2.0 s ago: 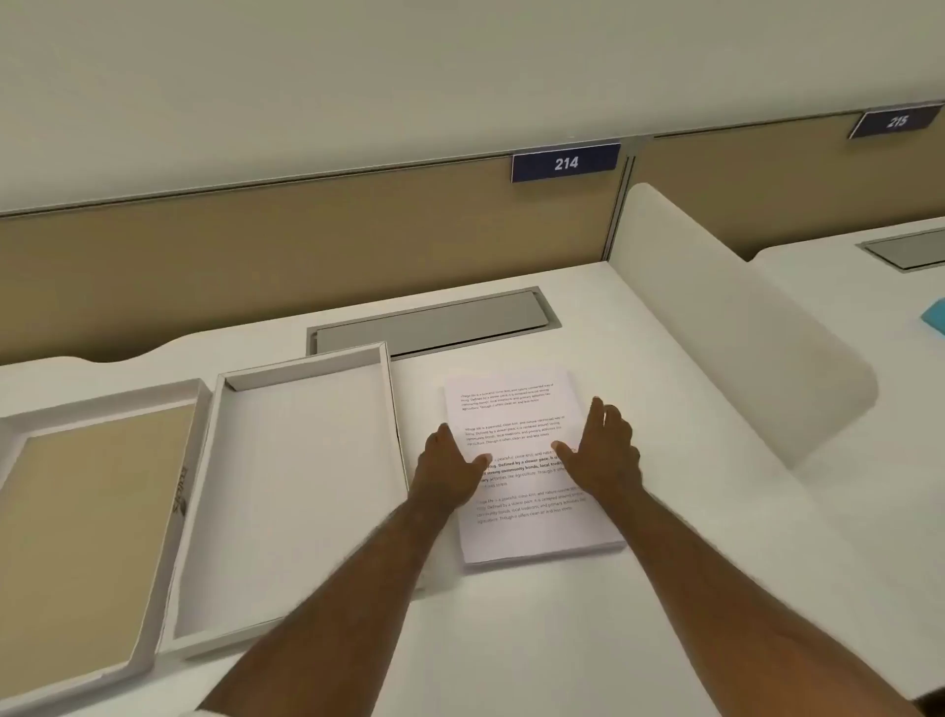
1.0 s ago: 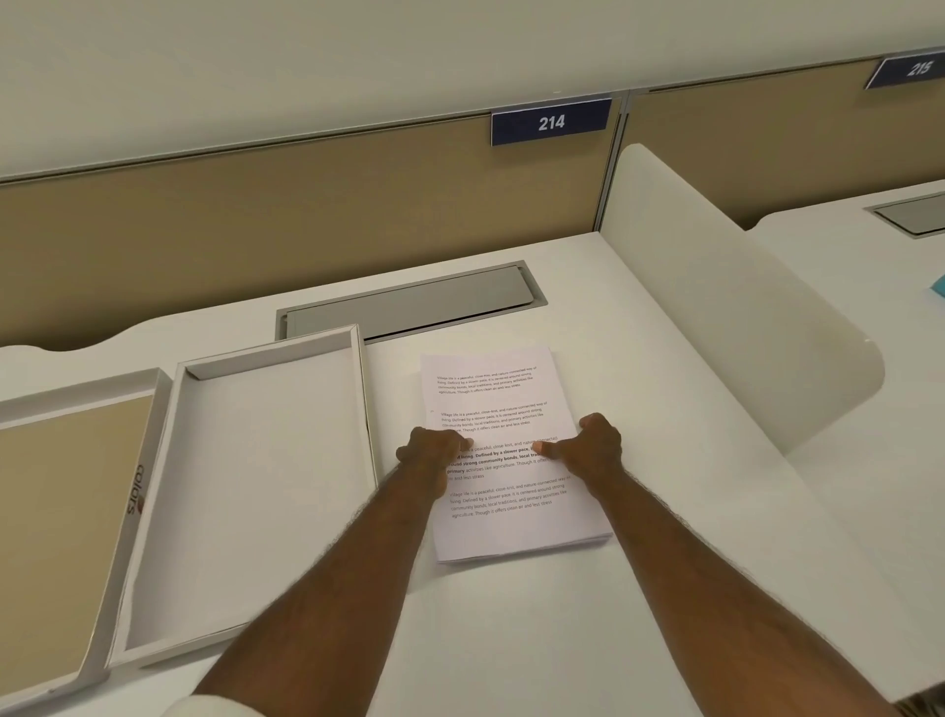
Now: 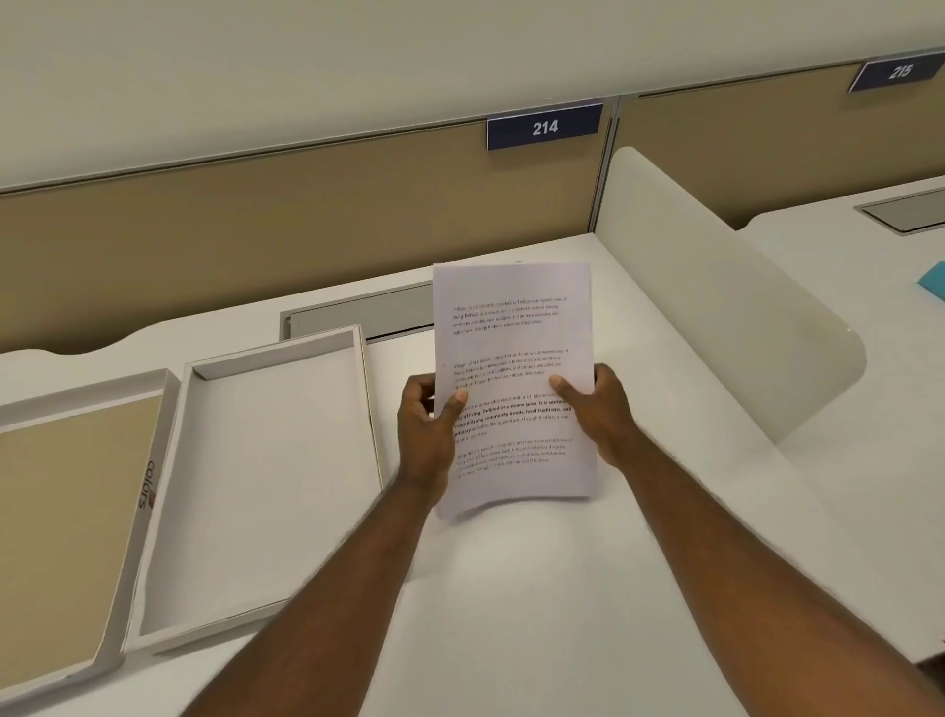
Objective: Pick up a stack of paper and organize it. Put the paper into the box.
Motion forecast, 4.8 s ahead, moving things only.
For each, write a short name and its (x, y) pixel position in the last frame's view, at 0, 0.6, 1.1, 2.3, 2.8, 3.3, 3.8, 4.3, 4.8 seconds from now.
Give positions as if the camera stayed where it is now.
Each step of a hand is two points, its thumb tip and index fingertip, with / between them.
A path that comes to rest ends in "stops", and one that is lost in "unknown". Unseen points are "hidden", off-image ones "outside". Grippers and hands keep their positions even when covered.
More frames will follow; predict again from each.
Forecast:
stack of printed paper: (514, 387) (508, 381) (504, 386) (435, 362) (265, 428) (268, 447) (281, 454) (280, 456) (277, 461)
left hand: (464, 394)/(453, 385) (447, 371)/(437, 359) (444, 359)/(423, 335) (345, 355)/(346, 350) (181, 427)/(187, 438) (197, 440)/(198, 455) (212, 452)/(208, 461) (225, 481)/(191, 449) (222, 484)/(206, 448)
right hand: (551, 379)/(571, 377) (558, 380)/(574, 362) (558, 368)/(595, 343) (490, 341)/(502, 344) (325, 394)/(343, 395) (315, 419)/(339, 413) (324, 425)/(349, 422) (329, 441)/(346, 425) (319, 445)/(333, 418)

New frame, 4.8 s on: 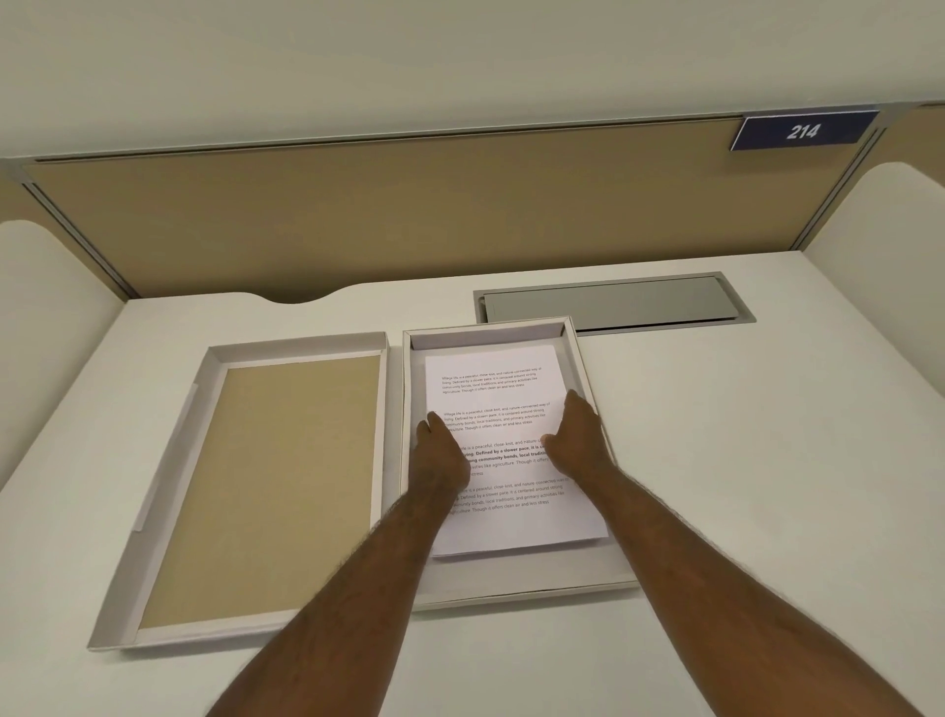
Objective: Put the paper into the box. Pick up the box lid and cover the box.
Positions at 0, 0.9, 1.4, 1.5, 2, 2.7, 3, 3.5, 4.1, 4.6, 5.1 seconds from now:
green and white box lid: (269, 478) (269, 478) (269, 478) (283, 478) (286, 480) (269, 318) (332, 289) (412, 205) (494, 197) (501, 240) (474, 281)
left hand: (453, 456)/(433, 417) (356, 475)/(331, 428) (199, 499)/(173, 458) (181, 503)/(152, 464) (126, 523)/(143, 481) (114, 375)/(130, 350) (208, 361)/(204, 314) (417, 296)/(384, 278) (451, 332)/(356, 262) (344, 312)/(365, 303) (365, 328)/(373, 360)
right hand: (551, 436)/(561, 410) (431, 455)/(438, 394) (356, 461)/(370, 415) (359, 462)/(371, 419) (377, 471)/(365, 465) (437, 323)/(422, 264) (464, 261)/(466, 225) (265, 216)/(347, 159) (618, 204)/(688, 137) (684, 218)/(679, 161) (600, 322)/(615, 280)

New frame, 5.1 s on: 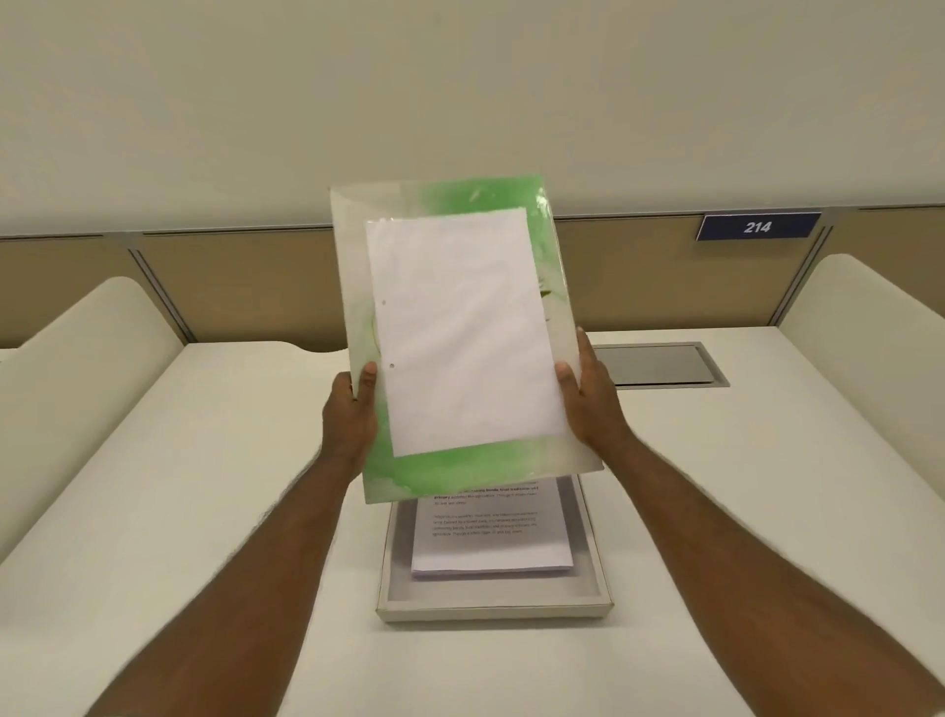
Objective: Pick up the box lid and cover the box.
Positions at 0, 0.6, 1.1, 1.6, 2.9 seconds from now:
green and white box lid: (464, 334) (484, 432) (491, 457) (489, 477) (490, 483)
left hand: (370, 363)/(376, 392) (397, 437)/(397, 456) (403, 462)/(390, 452) (421, 500)/(405, 470) (451, 475)/(433, 441)
right hand: (561, 369)/(576, 337) (562, 436)/(580, 420) (570, 458)/(588, 437) (555, 499)/(575, 469) (529, 476)/(552, 446)

